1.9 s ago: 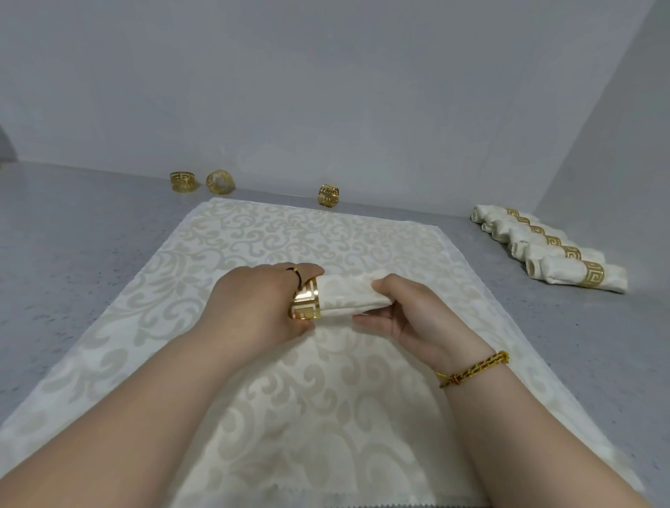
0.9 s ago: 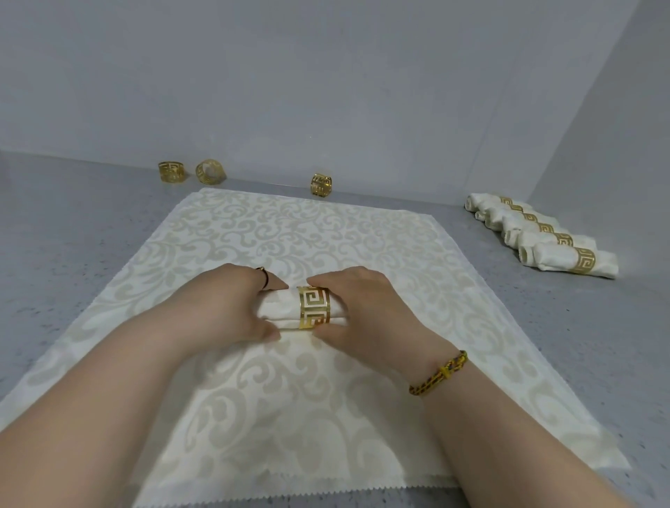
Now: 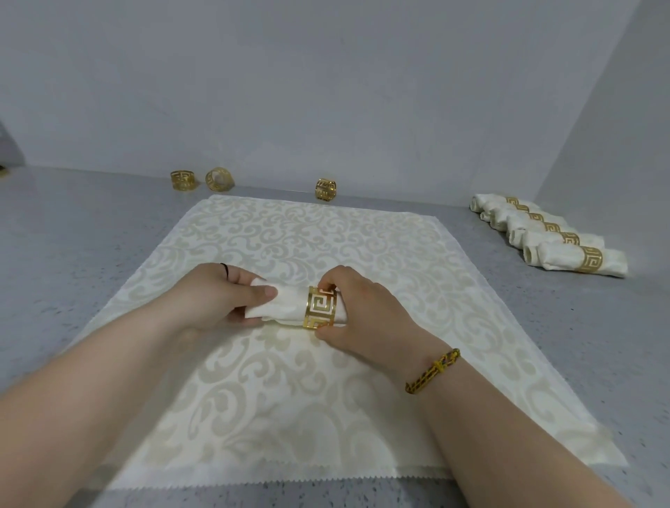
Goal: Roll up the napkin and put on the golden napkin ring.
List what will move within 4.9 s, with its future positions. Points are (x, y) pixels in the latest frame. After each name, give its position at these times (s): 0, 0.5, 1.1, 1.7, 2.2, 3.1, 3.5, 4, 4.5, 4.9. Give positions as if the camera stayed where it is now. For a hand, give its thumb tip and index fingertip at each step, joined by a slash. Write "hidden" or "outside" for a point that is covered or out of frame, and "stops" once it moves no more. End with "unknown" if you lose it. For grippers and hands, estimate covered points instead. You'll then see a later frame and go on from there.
cream patterned napkin: (314, 306) (315, 306) (317, 310) (463, 282) (585, 282) (610, 277) (614, 280) (618, 285) stops
golden napkin ring: (320, 308) (320, 307) (315, 310) (468, 283) (589, 281) (614, 278) (619, 280) (624, 286) stops
cream patterned napkin: (312, 335) (312, 335) (312, 335) (312, 335) (312, 335) (312, 335) (312, 335) (312, 335) (297, 300) (301, 297)
left hand: (274, 293)/(275, 297) (289, 311)/(279, 264) (273, 320)/(280, 290) (416, 289)/(423, 263) (546, 284)/(535, 263) (576, 277)/(558, 248) (527, 293)/(537, 279) (376, 479)/(380, 372) outside/(372, 446) (351, 433)/(356, 467)
right hand: (311, 323)/(312, 286) (311, 332)/(311, 274) (365, 321)/(366, 311) (503, 290)/(499, 285) (622, 288)/(620, 277) (619, 295)/(621, 287) (598, 293)/(592, 273) (485, 333)/(473, 304) (380, 436)/(370, 422) (394, 426)/(379, 414)

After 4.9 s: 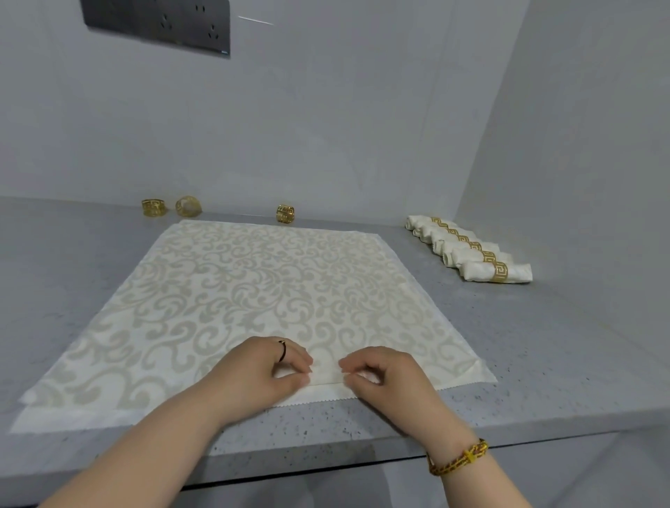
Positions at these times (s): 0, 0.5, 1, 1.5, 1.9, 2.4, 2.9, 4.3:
cream patterned napkin: (272, 287) (276, 284) (281, 285) (282, 287) (282, 289) (283, 291) (284, 294) (282, 302)
left hand: (313, 375)/(317, 388) (192, 344)/(199, 356) (138, 341)/(94, 371) (142, 359)/(144, 333) (180, 426)/(216, 405) (218, 368)/(217, 394) (204, 364)/(210, 366) (203, 347)/(188, 366)
right hand: (343, 370)/(333, 364) (444, 347)/(434, 348) (468, 342)/(466, 361) (444, 346)/(447, 350) (447, 375)/(435, 374) (384, 384)/(371, 351) (365, 358)/(350, 356) (372, 335)/(359, 333)

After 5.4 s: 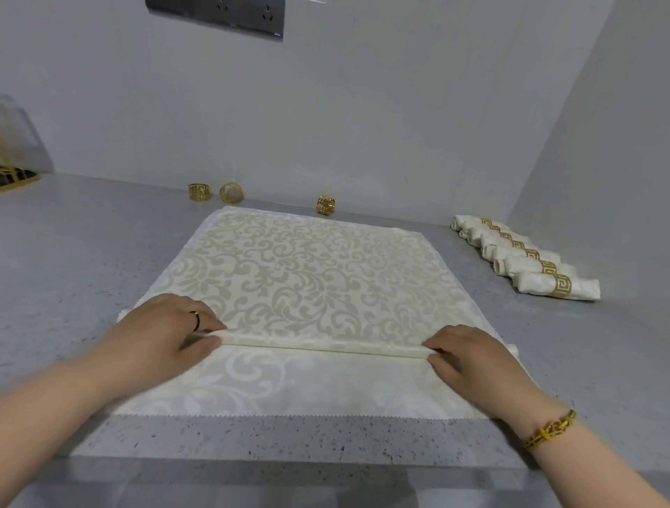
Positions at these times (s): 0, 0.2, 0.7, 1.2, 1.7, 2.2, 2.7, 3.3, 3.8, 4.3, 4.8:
left hand: (223, 341)/(231, 342) (215, 329)/(217, 344) (218, 351)/(219, 362) (205, 313)/(216, 319) (206, 337)/(219, 327) (213, 300)/(215, 275) (226, 309)/(251, 289) (228, 297)/(239, 290) (247, 302)/(249, 308) (264, 303)/(279, 304) (270, 289)/(278, 286)
right hand: (427, 369)/(418, 362) (430, 343)/(417, 337) (434, 356)/(425, 358) (436, 328)/(424, 325) (432, 350)/(427, 344) (429, 316)/(423, 307) (420, 333)/(414, 324) (426, 322)/(419, 319) (419, 318)/(415, 323) (416, 314)/(404, 313) (411, 306)/(398, 302)

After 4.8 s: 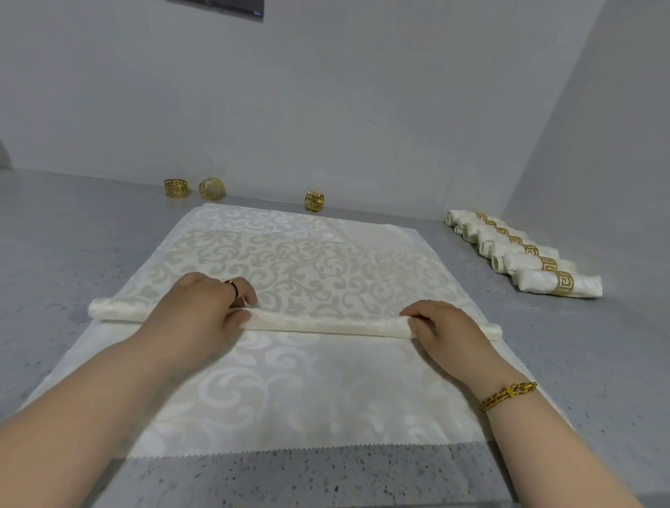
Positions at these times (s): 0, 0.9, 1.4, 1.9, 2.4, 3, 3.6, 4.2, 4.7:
cream patterned napkin: (304, 301) (303, 303) (304, 305) (307, 305) (308, 312) (310, 316) stops
left hand: (251, 296)/(261, 293) (253, 301)/(254, 293) (250, 304)/(265, 294) (254, 322)/(263, 302) (256, 309)/(260, 304) (266, 309)/(267, 286) (271, 315)/(276, 310) (271, 312)/(280, 307) (275, 329)/(275, 306)
right hand: (409, 311)/(395, 307) (397, 313)/(395, 309) (398, 312)/(386, 304) (390, 327)/(386, 318) (394, 322)/(392, 326) (390, 319)/(391, 308) (385, 319)/(387, 322) (386, 324)/(384, 321) (381, 330)/(384, 322)

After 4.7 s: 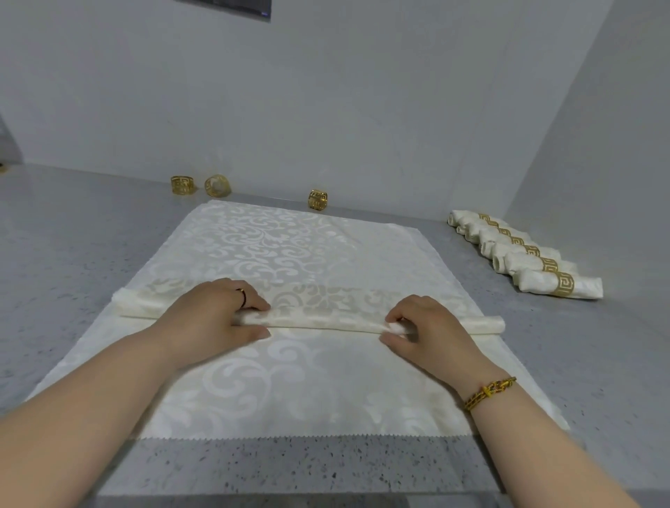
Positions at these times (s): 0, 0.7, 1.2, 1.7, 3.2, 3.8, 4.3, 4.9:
cream patterned napkin: (312, 315) (309, 315) (314, 320) (313, 321) (321, 325) (329, 327) (337, 324) (393, 327)
left hand: (277, 322)/(278, 300) (275, 313)/(283, 290) (272, 297)/(272, 295) (282, 294)/(276, 283) (240, 305)/(240, 296) (178, 262)/(181, 256) (249, 291)/(243, 303) (337, 309)/(340, 261)
right hand: (381, 326)/(384, 318) (387, 316)/(384, 306) (381, 330)/(389, 317) (391, 311)/(389, 309) (271, 328)/(250, 307) (277, 329)/(260, 309) (300, 324)/(287, 296) (335, 332)/(322, 309)

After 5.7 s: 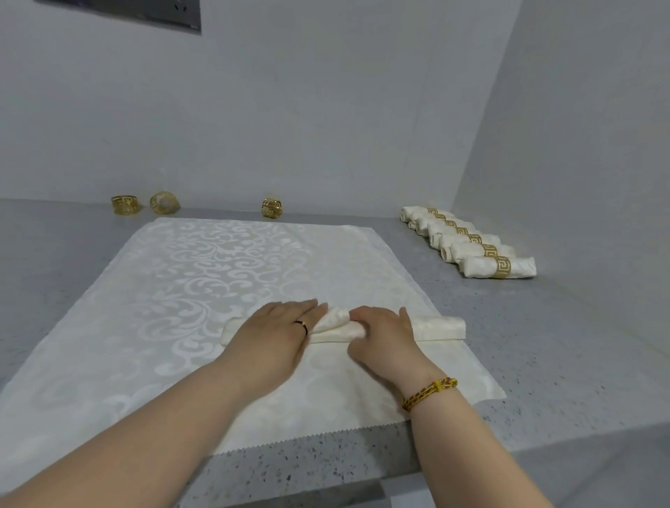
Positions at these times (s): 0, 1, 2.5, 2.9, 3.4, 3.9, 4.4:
cream patterned napkin: (337, 326) (343, 316) (311, 326) (311, 325) (295, 322) (295, 317) (188, 282)
left hand: (305, 343)/(311, 330) (332, 322)/(349, 295) (295, 350)/(295, 343) (311, 326)/(317, 296) (301, 307)/(299, 313) (320, 308)/(299, 325) (202, 258)/(200, 278)
right hand: (354, 331)/(341, 308) (358, 293)/(362, 286) (326, 330)/(306, 296) (334, 323)/(310, 296) (332, 290)/(333, 305) (337, 272)/(327, 297) (301, 267)/(297, 269)

